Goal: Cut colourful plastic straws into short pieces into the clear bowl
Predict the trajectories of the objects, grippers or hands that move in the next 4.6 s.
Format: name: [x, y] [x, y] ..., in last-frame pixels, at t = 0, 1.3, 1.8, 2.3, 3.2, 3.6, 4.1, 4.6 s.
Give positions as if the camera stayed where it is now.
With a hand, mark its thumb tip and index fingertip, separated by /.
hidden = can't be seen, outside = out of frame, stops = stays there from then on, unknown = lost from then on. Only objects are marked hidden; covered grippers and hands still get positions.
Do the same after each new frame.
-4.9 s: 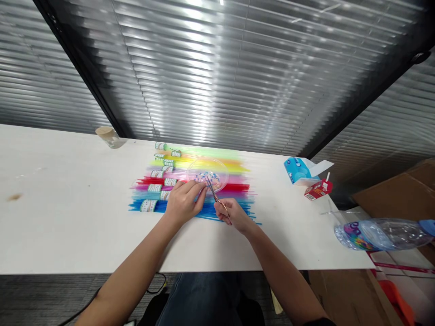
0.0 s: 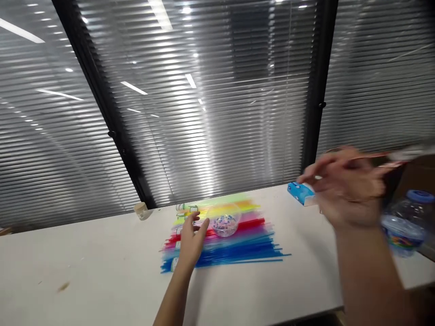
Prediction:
small metal scissors: [387, 159] [256, 215] [264, 217] [264, 220] [257, 206] [254, 201] [252, 203] [257, 198]
clear plastic bowl of straw pieces: [225, 222] [219, 224] [218, 223] [215, 221] [220, 229] stops
left hand: [207, 218]/[200, 213] [207, 216]/[206, 215] [204, 221]/[206, 215] [202, 221]/[203, 216] [200, 217]/[201, 216] [203, 222]/[203, 222] [204, 202]/[203, 197] [206, 205]/[207, 204]
right hand: [310, 170]/[314, 174] [258, 228]/[260, 222] [270, 234]/[271, 225] [271, 236]/[272, 230] [261, 213]/[265, 213] [257, 207]/[257, 205] [254, 207]/[254, 205] [257, 203]/[258, 202]

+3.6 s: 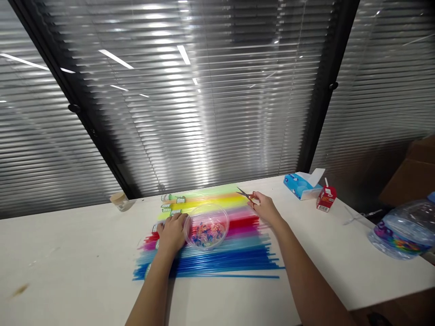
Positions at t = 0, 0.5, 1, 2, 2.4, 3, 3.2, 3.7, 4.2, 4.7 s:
small metal scissors: [247, 196] [244, 197] [250, 193] [263, 189] [264, 189] [247, 206] [249, 202] [258, 194] [273, 184] [239, 199]
left hand: [189, 218]/[189, 217] [192, 194]/[191, 189] [194, 198]/[196, 197] [194, 195]/[199, 193] [187, 206]/[192, 203] [190, 220]/[196, 221] [191, 220]/[194, 222] [192, 219]/[194, 217] [180, 207]/[163, 194] [175, 205]/[180, 196]
right hand: [249, 203]/[250, 200] [247, 203]/[247, 199] [250, 198]/[251, 196] [254, 190]/[256, 190] [253, 193]/[256, 194] [250, 216]/[249, 212] [249, 211]/[251, 210] [251, 199]/[256, 199] [260, 191]/[264, 192] [229, 205]/[235, 206]

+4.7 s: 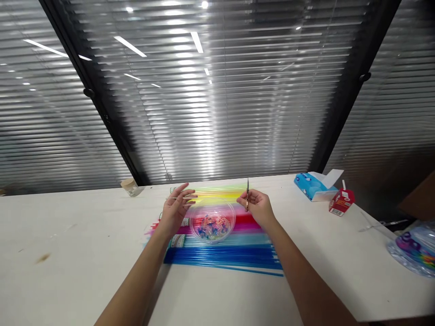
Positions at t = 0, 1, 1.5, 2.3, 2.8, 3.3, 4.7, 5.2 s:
small metal scissors: [247, 194] [240, 204] [242, 203] [241, 204] [239, 200] [241, 198] [244, 198] [247, 198]
bunch of long clear straws: [160, 209] [139, 224] [139, 226] [140, 223] [135, 224] [141, 208] [140, 217] [142, 216]
left hand: [182, 194]/[187, 186] [193, 202]/[193, 219] [194, 201]/[194, 219] [199, 205]/[195, 223] [197, 205]/[195, 223] [201, 208]/[201, 205] [197, 201]/[197, 202] [198, 201]/[197, 201]
right hand: [236, 199]/[242, 200] [227, 204]/[227, 204] [228, 203]/[229, 204] [227, 205]/[228, 203] [225, 209]/[229, 209] [226, 207]/[230, 208] [230, 204]/[236, 207] [232, 207]/[242, 206]

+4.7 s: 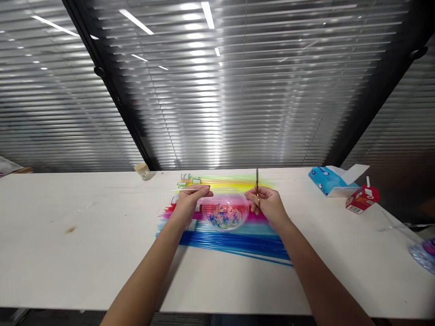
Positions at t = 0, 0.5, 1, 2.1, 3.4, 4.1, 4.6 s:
small metal scissors: [258, 188] [261, 189] [263, 185] [241, 197] stops
clear plastic bowl of straw pieces: [226, 212] [228, 207] [236, 204] [233, 203] stops
bunch of long clear straws: [155, 200] [157, 200] [156, 204] [148, 208] [145, 211] stops
right hand: [244, 193]/[249, 196] [245, 196]/[255, 196] [251, 192]/[258, 193] [241, 196]/[240, 217] [240, 202]/[243, 216] [240, 200]/[243, 216] [239, 197]/[240, 217]

